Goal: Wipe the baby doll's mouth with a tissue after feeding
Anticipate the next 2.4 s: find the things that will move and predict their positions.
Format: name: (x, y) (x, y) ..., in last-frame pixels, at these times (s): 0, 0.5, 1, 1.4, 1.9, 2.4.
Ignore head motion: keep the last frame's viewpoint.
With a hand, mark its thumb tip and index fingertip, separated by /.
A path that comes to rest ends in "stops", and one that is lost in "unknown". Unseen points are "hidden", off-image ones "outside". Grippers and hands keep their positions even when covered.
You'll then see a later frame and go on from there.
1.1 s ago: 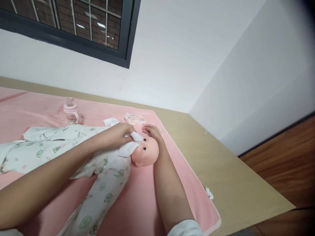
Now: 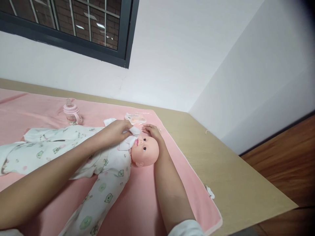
white tissue: (131, 136) (131, 126) (126, 119) (125, 121) (126, 121) (124, 120)
left hand: (130, 133)/(133, 137) (128, 125)/(131, 125) (127, 125)/(129, 115) (128, 125)/(131, 115) (118, 115)/(122, 106) (119, 112)/(122, 101)
right hand: (146, 128)/(144, 126) (149, 120)/(147, 118) (140, 109)/(133, 113) (139, 114)/(127, 119) (140, 115)/(128, 118) (138, 113)/(129, 114)

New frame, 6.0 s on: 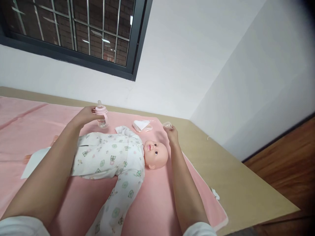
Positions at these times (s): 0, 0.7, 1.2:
baby bottle with pink handles: (101, 115) (125, 130) (129, 127)
clear bottle cap: (168, 127) (140, 115) (135, 116)
left hand: (105, 117)/(104, 112) (123, 134)/(129, 131) (129, 130)/(137, 115)
right hand: (164, 126)/(167, 124) (136, 121)/(141, 105) (140, 117)/(139, 106)

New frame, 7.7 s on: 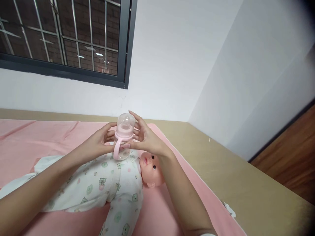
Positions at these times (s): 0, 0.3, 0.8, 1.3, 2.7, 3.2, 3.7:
baby bottle with pink handles: (123, 139) (123, 137) (114, 129) (115, 132) hidden hidden (80, 137)
clear bottle cap: (125, 122) (128, 124) (132, 116) (130, 128) (158, 140) stops
left hand: (125, 149)/(125, 124) (124, 148)/(123, 123) (115, 137)/(117, 120) (117, 139)/(121, 125) unknown
right hand: (124, 150)/(128, 110) (125, 140)/(127, 116) (139, 120)/(145, 106) (128, 134)/(130, 114) (161, 136)/(161, 134) (162, 136)/(161, 134) (164, 135)/(163, 133)

